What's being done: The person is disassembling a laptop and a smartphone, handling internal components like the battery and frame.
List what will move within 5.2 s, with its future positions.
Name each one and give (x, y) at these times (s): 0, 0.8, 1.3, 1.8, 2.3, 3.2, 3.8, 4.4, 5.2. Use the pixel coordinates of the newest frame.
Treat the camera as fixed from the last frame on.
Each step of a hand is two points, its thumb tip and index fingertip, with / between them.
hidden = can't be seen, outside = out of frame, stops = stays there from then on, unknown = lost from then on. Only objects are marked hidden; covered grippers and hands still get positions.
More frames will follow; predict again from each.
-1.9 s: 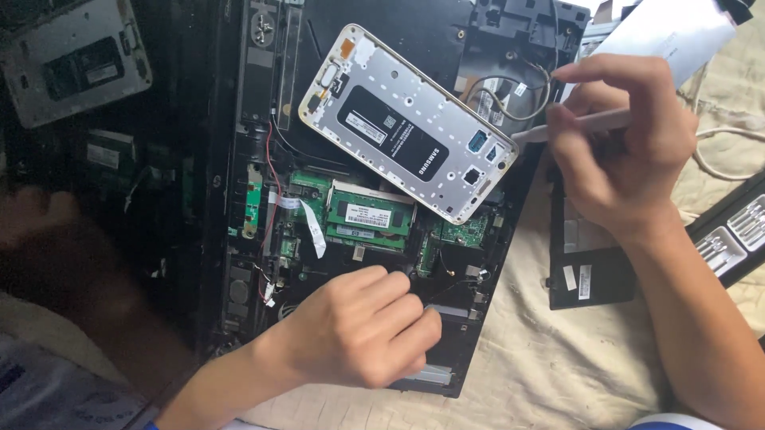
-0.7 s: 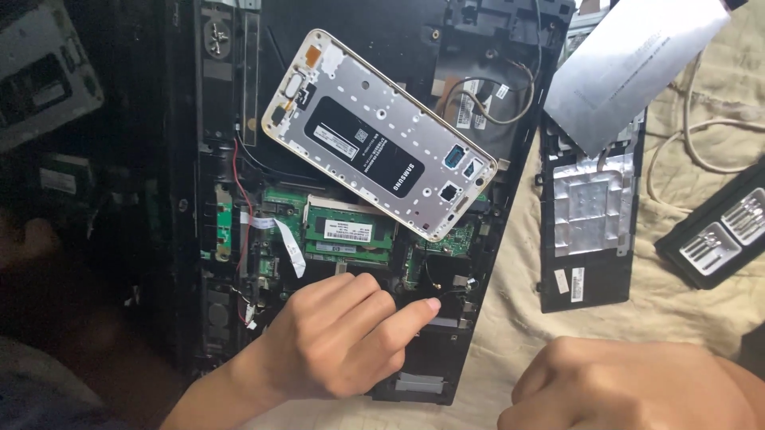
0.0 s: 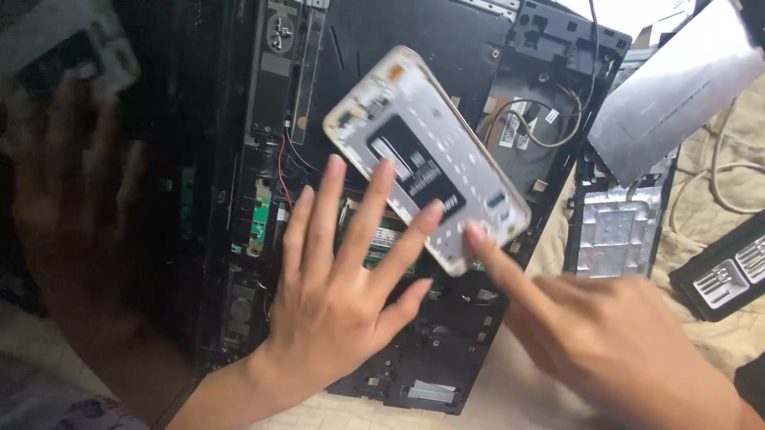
pink Samsung phone body with battery: (427, 161) (444, 208) (440, 200) (435, 190) (455, 270) (442, 330) (409, 324) (382, 376) (480, 223)
pink phone back cover: hidden hidden hidden hidden hidden hidden hidden (371, 361) (482, 224)
left hand: (424, 281)/(435, 211) (419, 287)/(447, 245) (414, 281)/(442, 230) (403, 267)/(395, 212) (406, 343)/(366, 283) (456, 383)/(476, 288) (395, 373)/(418, 304) (418, 372)/(402, 301) (442, 290)/(378, 235)
right hand: (516, 306)/(488, 225) (547, 320)/(508, 216) (453, 290)/(490, 184) (448, 269)/(485, 173) (459, 336)/(537, 242) (441, 336)/(502, 269) (433, 387)/(476, 281) outside/(466, 312) (602, 218)/(549, 202)

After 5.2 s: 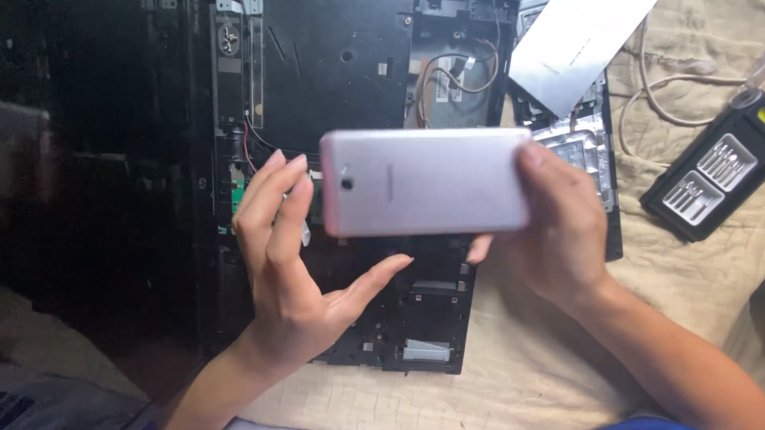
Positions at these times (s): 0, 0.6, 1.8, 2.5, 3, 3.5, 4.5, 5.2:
pink Samsung phone body with battery: (428, 183) (433, 171) (408, 237) (408, 241) (416, 240) (414, 256) (420, 217) (420, 217)
pink phone back cover: (428, 183) (433, 171) (408, 234) (407, 235) (402, 236) (369, 206) (347, 195) (351, 189)
left hand: (405, 251)/(307, 185) (394, 245)/(360, 189) (424, 275)/(419, 213) (428, 280)/(410, 215) (429, 282)/(390, 206) (401, 248)/(353, 181) (384, 229)/(332, 174) (386, 228)/(331, 170)
right hand: (529, 154)/(485, 152) (532, 148)/(486, 137) (481, 190)/(446, 199) (484, 191)/(444, 195) (479, 195)/(443, 201) (462, 210)/(434, 223) (514, 237)/(523, 145) (620, 406)/(624, 394)

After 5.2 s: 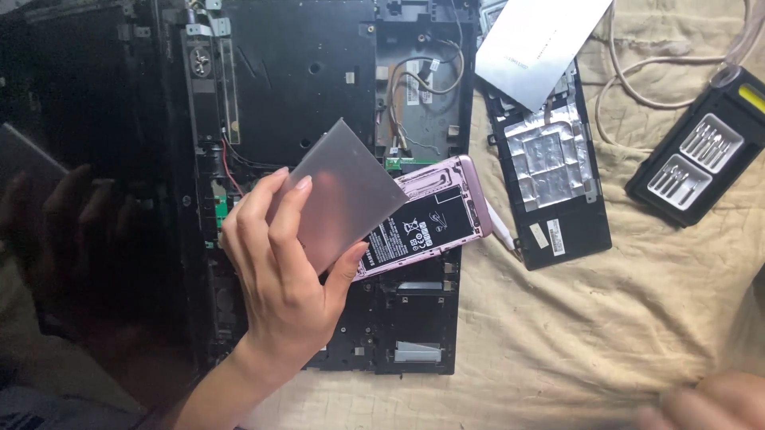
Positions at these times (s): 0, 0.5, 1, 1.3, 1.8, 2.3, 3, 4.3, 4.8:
pink phone back cover: (330, 201) (392, 276) (471, 124) (442, 137) (386, 233) (380, 244) (379, 242) (447, 125) (443, 125)
small pink SIM tray: hidden hidden (453, 174) (443, 178) (393, 268) (392, 281) (390, 307) (367, 265) (386, 288)
pink two-slot SIM tray: hidden hidden (495, 184) (481, 182) (431, 264) (426, 275) (427, 275) (480, 165) (478, 165)
left hand: (368, 237)/(307, 184) (416, 321)/(360, 255) (362, 267)/(276, 224) (361, 251)/(296, 203) (392, 275)/(388, 245) (394, 282)/(389, 262) (398, 296)/(395, 283) (359, 263)/(362, 258) (384, 282)/(380, 281)
right hand: (632, 409)/(636, 397) (460, 255)/(413, 257) (537, 164)/(552, 105) (514, 151)/(508, 70) (455, 235)/(438, 162) (449, 246)/(428, 175) (451, 242)/(436, 169) (511, 135)/(532, 70) (507, 136)/(527, 71)

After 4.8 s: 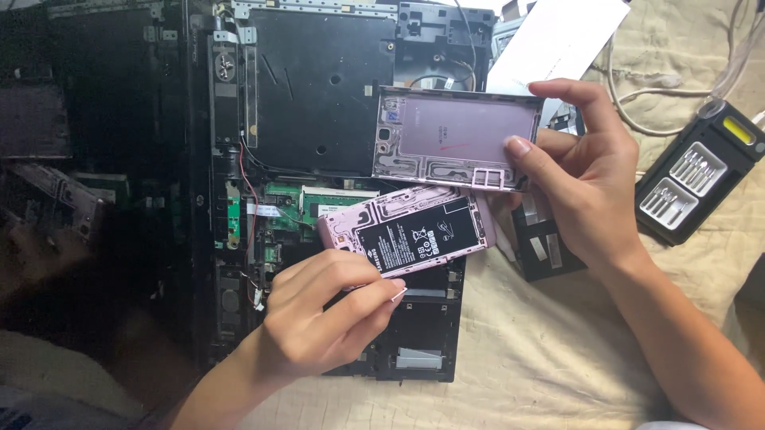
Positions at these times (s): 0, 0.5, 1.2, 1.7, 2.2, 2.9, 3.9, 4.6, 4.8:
pink phone back cover: (455, 139) (441, 136) (437, 137) (435, 136) (434, 139) (380, 258) (369, 267) (355, 242) (357, 240)
small pink SIM tray: (398, 294) (397, 288) (363, 255) hidden hidden (375, 286) (512, 189) (624, 84) (624, 85)
pink two-slot SIM tray: (488, 178) (471, 178) (469, 180) (467, 179) (464, 181) (409, 281) (401, 286) (391, 254) (393, 251)
left hand: (395, 288)/(392, 286) (394, 285)/(392, 279) (366, 255)/(360, 257) (348, 241)/(334, 271) (368, 259)/(356, 286) (382, 285)/(375, 291) (401, 305)/(390, 284) (392, 269)/(386, 246) (393, 268)/(384, 252)
right hand: (517, 152)/(538, 92) (489, 176)/(507, 108) (489, 173)/(504, 105) (488, 175)/(500, 106) (485, 175)/(500, 107) (454, 269)/(434, 220) (543, 196)/(532, 196) (639, 81)/(646, 75) (625, 81)/(627, 77)

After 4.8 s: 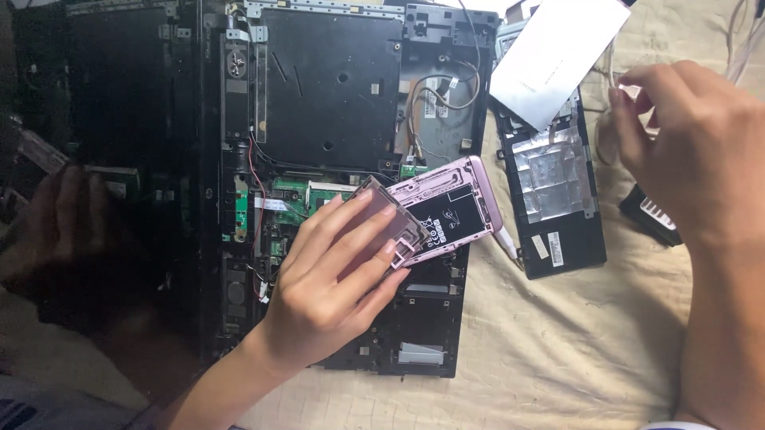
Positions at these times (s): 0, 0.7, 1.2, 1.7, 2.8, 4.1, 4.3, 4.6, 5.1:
pink phone back cover: (365, 239) (362, 237) (363, 241) (364, 241) (366, 243) (355, 245) (344, 254) stops
pink two-slot SIM tray: (400, 251) (392, 251) (399, 250) (402, 253) (412, 271) (463, 229) (549, 161) (653, 77) (649, 74)
left hand: (399, 267)/(392, 251) (394, 269)/(396, 258) (397, 274)/(397, 256) (397, 282)/(396, 252) (394, 277)/(402, 247) (388, 274)/(393, 258) (385, 281)/(385, 270) stops
right hand: (628, 88)/(629, 83) (424, 273)/(411, 268) (419, 257)/(414, 250) (420, 264)/(410, 253) (431, 288)/(429, 285) (479, 233)/(480, 234) (621, 113)/(627, 114) (669, 73)/(678, 76) (661, 69)/(672, 73)

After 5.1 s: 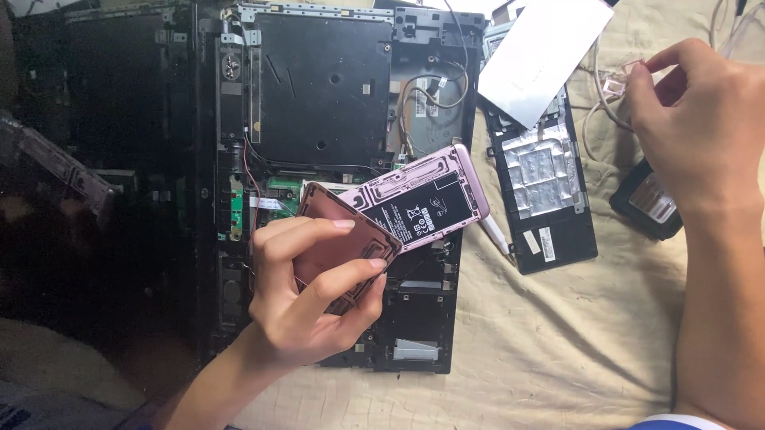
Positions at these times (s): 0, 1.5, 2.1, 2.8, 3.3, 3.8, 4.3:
pink phone back cover: (337, 248) (346, 273) (354, 278) (356, 277) (319, 312) (390, 244) (350, 229)
left hand: (376, 273)/(377, 263) (379, 290)/(366, 293) (382, 294)/(370, 293) (386, 292)/(372, 287) (348, 323)/(246, 259) (425, 262)/(393, 189) (401, 240)/(345, 174)
right hand: (644, 64)/(655, 69) (633, 61)/(640, 60) (624, 60)/(634, 61) (648, 56)/(659, 60) (648, 66)/(650, 91) (639, 58)/(649, 80) (598, 67)/(607, 70)

